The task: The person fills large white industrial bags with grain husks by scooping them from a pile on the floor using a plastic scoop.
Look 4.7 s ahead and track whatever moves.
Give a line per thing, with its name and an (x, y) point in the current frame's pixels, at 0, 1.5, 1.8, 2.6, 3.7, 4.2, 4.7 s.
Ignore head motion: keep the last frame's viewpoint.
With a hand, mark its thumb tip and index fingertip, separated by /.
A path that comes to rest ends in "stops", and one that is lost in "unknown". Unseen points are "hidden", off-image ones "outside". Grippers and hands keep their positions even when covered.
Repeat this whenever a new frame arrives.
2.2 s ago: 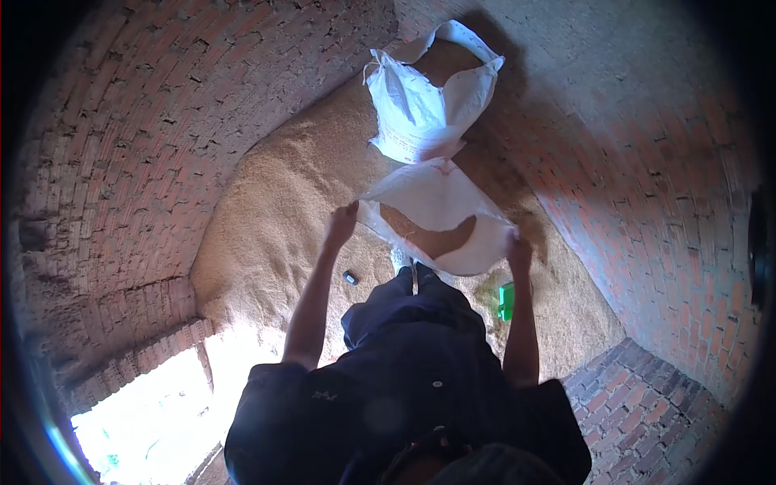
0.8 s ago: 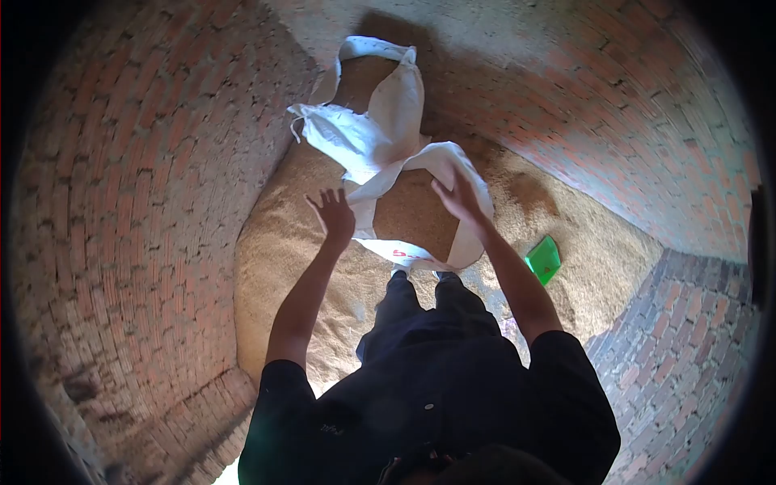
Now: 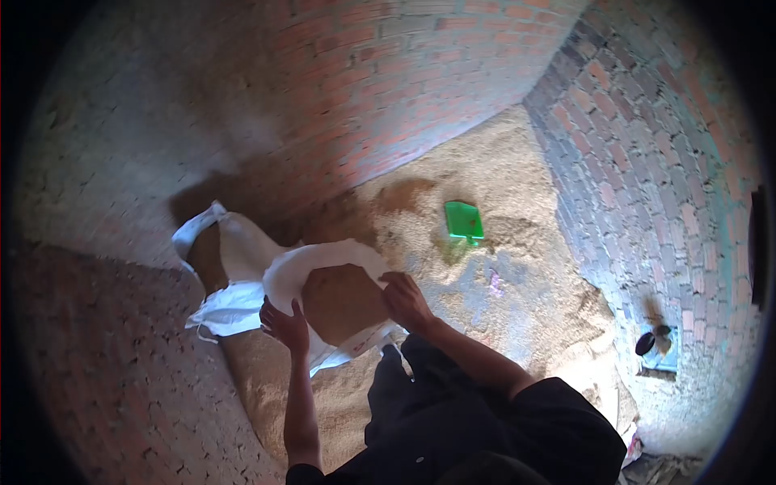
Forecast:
green plastic scoop: (463, 222) (463, 222) (457, 218) (465, 288) (417, 261) (409, 204) (443, 194)
left hand: (294, 301)/(267, 297) (461, 273)/(455, 275) (466, 272)/(460, 270) (470, 321)/(463, 331) (416, 275)/(411, 282) (405, 216)/(401, 216) (440, 206)/(435, 207)
right hand: (387, 296)/(384, 290) (466, 242)/(466, 244) (473, 246)/(469, 247) (481, 310)/(477, 302) (496, 236)/(494, 238) (501, 220)/(504, 222) (525, 234)/(529, 240)

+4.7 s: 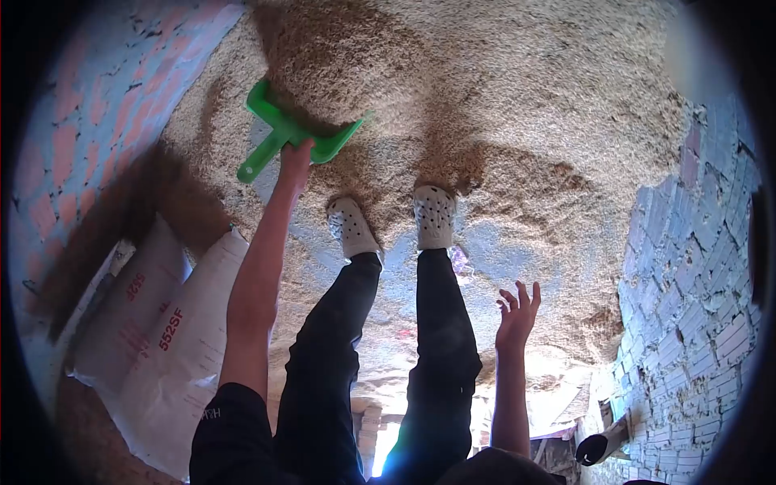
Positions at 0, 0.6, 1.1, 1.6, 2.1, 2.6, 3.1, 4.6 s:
green plastic scoop: (301, 121) (382, 114) (457, 124) hidden hidden outside (170, 463) (409, 45)
left hand: (312, 140)/(309, 133) (387, 139)/(380, 126) (448, 165)/(441, 143) unknown
right hand: (523, 288)/(534, 282) (531, 311)/(543, 299) (554, 365)/(564, 349) unknown

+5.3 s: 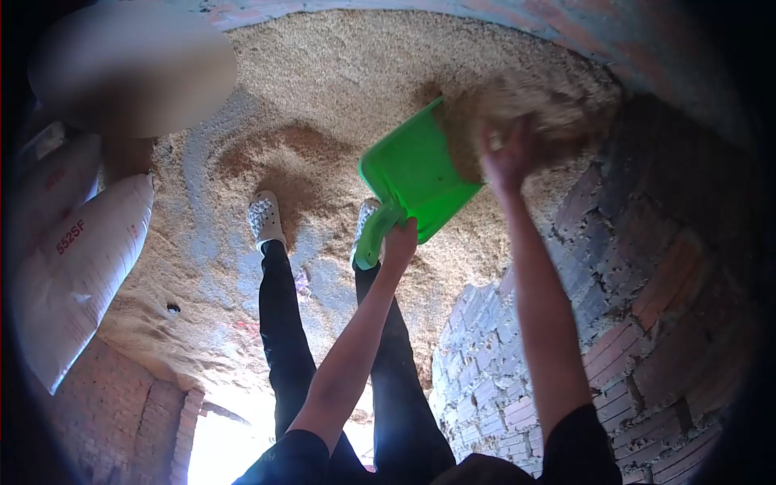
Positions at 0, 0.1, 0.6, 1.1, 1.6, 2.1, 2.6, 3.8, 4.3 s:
green plastic scoop: (418, 170) (411, 174) (386, 174) (367, 177) (330, 112) (399, 127) (532, 116) hidden hidden
left hand: (410, 220)/(404, 215) (410, 219)/(404, 214) (385, 213)/(379, 203) (371, 216)/(363, 205) (329, 155)/(315, 142) (396, 170)/(392, 161) (477, 146)/(472, 127) unknown
right hand: (481, 126)/(524, 110) (443, 154)/(475, 123) (517, 106)/(563, 99) (448, 155)/(473, 128) (509, 63)/(541, 63) (492, 159)/(494, 157) (521, 288)/(524, 278) (338, 355)/(371, 351) (211, 442)/(210, 416)

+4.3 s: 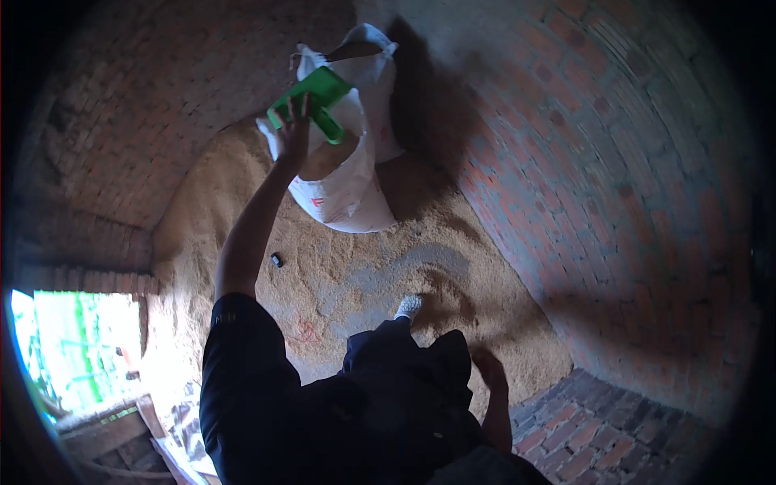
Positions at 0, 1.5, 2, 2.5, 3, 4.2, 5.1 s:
green plastic scoop: (313, 97) (371, 303) (427, 292) (411, 245) (453, 267) (566, 371) (562, 369)
left hand: (296, 125)/(306, 95) (328, 341)/(333, 336) (382, 295)/(383, 297) (391, 242)/(380, 241) (435, 257)/(428, 258) (522, 332)/(524, 325) (518, 323)/(516, 318)
right hand: (480, 354)/(472, 350) (327, 446)/(322, 430) (351, 432)/(340, 419) (352, 419)/(344, 414) (431, 408)/(423, 404) (544, 381)/(556, 381) (540, 382)/(551, 379)

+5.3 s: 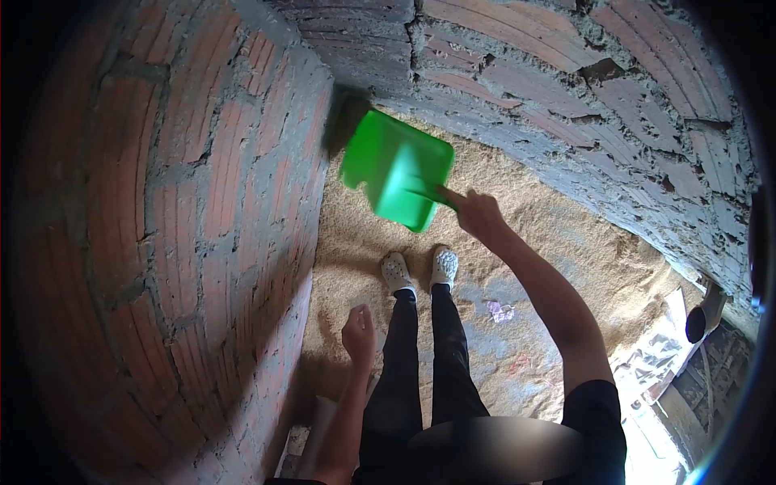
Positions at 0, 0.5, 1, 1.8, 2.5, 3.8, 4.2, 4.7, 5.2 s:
green plastic scoop: (398, 170) (538, 212) (397, 216) (516, 228) (338, 273) (381, 183) (396, 176) (507, 221) (436, 187)
left hand: (366, 311)/(365, 309) (375, 320)/(374, 319) (389, 284)/(371, 272) (382, 304)/(372, 302) (368, 347)/(342, 342) (378, 337)/(349, 334) (379, 328)/(355, 318) (387, 373)/(375, 361) (367, 413)/(350, 393)
right hand: (463, 207)/(441, 185) (559, 245)/(557, 224) (450, 248)/(427, 228) (534, 252)/(526, 237) (370, 271)/(363, 270) (448, 202)/(422, 189) (455, 210)/(440, 194) (523, 266)/(524, 244) (465, 225)/(454, 206)

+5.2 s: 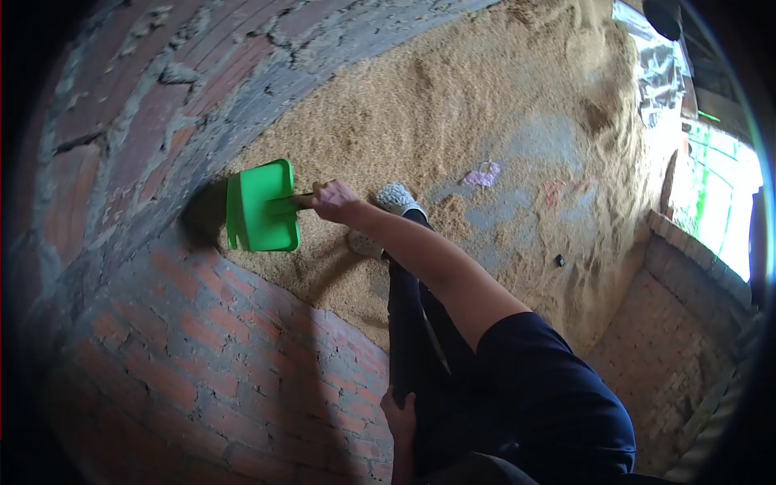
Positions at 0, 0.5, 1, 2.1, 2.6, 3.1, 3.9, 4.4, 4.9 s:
green plastic scoop: (263, 207) (325, 164) (265, 179) (355, 108) (359, 137) (269, 178) (258, 228) (233, 247) (312, 176)
left hand: (413, 395)/(391, 388) (396, 384)/(385, 383) (416, 380)/(403, 380) (382, 316)/(358, 311) (410, 294)/(388, 287) (406, 313)/(382, 303) (408, 339)/(384, 327) unknown
right hand: (318, 195)/(294, 195) (378, 178)/(354, 169) (324, 160)/(304, 161) (418, 92)/(393, 93) (416, 132)/(390, 127) (330, 145)/(318, 150) (312, 201)/(285, 209) (284, 221)/(260, 227) (369, 167)/(338, 164)

